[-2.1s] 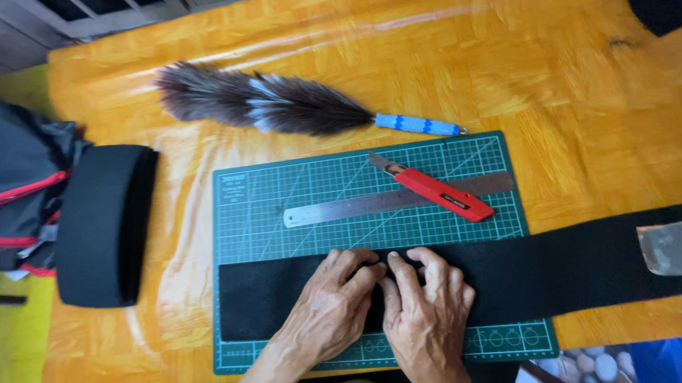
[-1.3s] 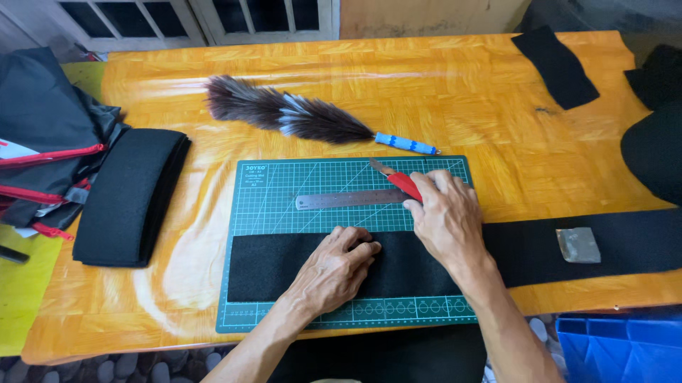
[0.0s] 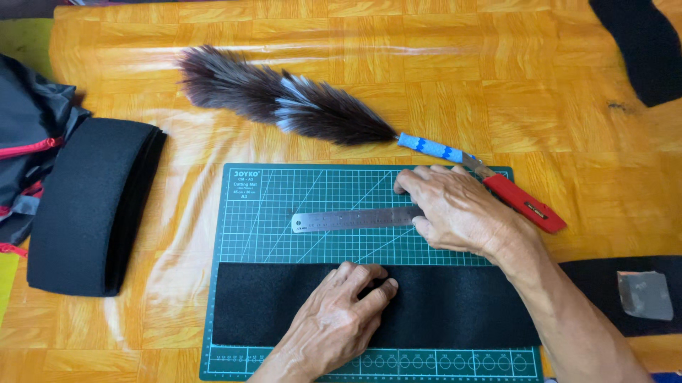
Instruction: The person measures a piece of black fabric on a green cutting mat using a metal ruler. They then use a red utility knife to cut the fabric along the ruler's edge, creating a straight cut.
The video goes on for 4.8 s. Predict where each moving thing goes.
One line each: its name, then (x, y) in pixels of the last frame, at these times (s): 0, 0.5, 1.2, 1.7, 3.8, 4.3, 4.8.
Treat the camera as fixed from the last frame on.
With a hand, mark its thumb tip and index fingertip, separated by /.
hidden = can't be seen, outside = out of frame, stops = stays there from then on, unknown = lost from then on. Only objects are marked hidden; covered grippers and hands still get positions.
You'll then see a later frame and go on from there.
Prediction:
metal ruler: (399, 217) (401, 218) (513, 225) (468, 327) hidden hidden (437, 293)
left hand: (375, 304)/(396, 283) (372, 306)/(394, 284) (381, 305)/(390, 287) (390, 313)/(386, 296) (233, 310)/(222, 292) (236, 309)/(223, 291) (242, 309)/(226, 289)
right hand: (421, 219)/(401, 195) (420, 224)/(409, 213) (487, 296)/(543, 260) (435, 351)/(504, 282) unknown

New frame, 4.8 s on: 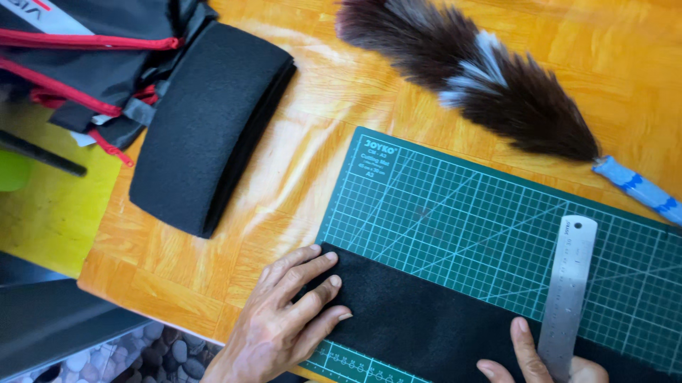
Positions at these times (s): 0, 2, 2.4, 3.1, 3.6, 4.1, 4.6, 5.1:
metal ruler: (555, 356) hidden (561, 353) (547, 356) outside (529, 360) (523, 356) (524, 353)
left hand: (349, 315)/(337, 286) (300, 328)/(320, 288) (304, 330)/(324, 292) (498, 382)/(525, 371) (484, 358)/(521, 358) (529, 382)/(543, 342) outside/(547, 345) outside/(553, 338)

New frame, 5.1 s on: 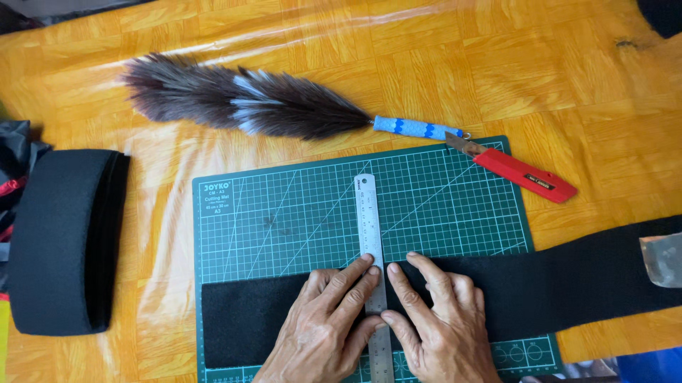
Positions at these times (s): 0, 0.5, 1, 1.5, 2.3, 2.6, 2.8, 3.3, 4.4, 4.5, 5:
metal ruler: (375, 293) (382, 301) (386, 328) (380, 312) (378, 289) (378, 286) (378, 283) (378, 280) stops
left hand: (383, 317)/(377, 269) (393, 328)/(384, 274) (386, 333)/(384, 286) (383, 330)/(381, 283) (388, 336)/(385, 284) (388, 334)/(387, 285) (389, 335)/(387, 286) stops
right hand: (384, 313)/(389, 269) (395, 322)/(390, 277) outside/(413, 355) outside outside outside outside outside outside stops

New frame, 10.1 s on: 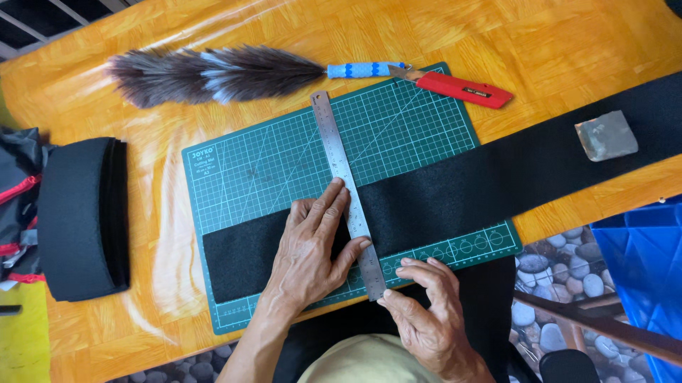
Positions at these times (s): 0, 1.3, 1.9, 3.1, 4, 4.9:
left hand: (368, 240)/(348, 190) (367, 240)/(346, 190) (367, 240)/(346, 190) (355, 232)/(349, 191) (352, 179)/(339, 134) (351, 179)/(339, 134)
right hand: (382, 297)/(383, 294) (383, 294)/(382, 294) (382, 295)/(383, 294) (368, 269)/(362, 245) stops

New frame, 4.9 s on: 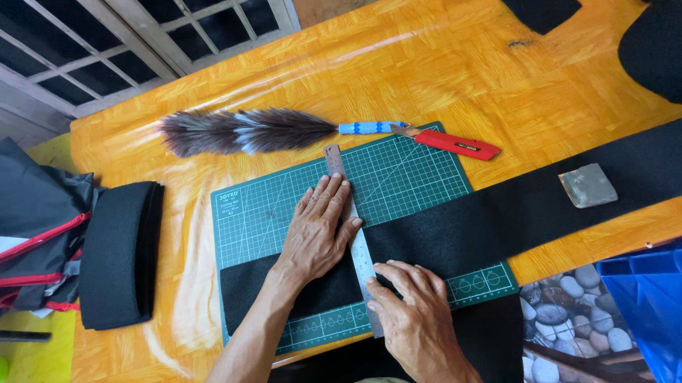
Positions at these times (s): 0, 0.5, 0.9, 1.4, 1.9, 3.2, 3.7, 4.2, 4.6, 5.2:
left hand: (357, 222)/(347, 182) (357, 221)/(347, 182) (357, 221)/(347, 183) (356, 221)/(338, 179) (356, 222)/(338, 178) (355, 221)/(345, 208) (355, 226)/(348, 222) (360, 271)/(353, 229) (365, 279)/(356, 223) (369, 290)/(358, 219)
right hand: (370, 302)/(365, 282) (370, 301)/(365, 282) (371, 302)/(364, 283) (370, 303)/(365, 283) (371, 304)/(365, 283) (370, 303)/(364, 284) (370, 304)/(364, 283) (372, 306)/(365, 282) (384, 339)/(397, 314) (386, 329)/(393, 327)

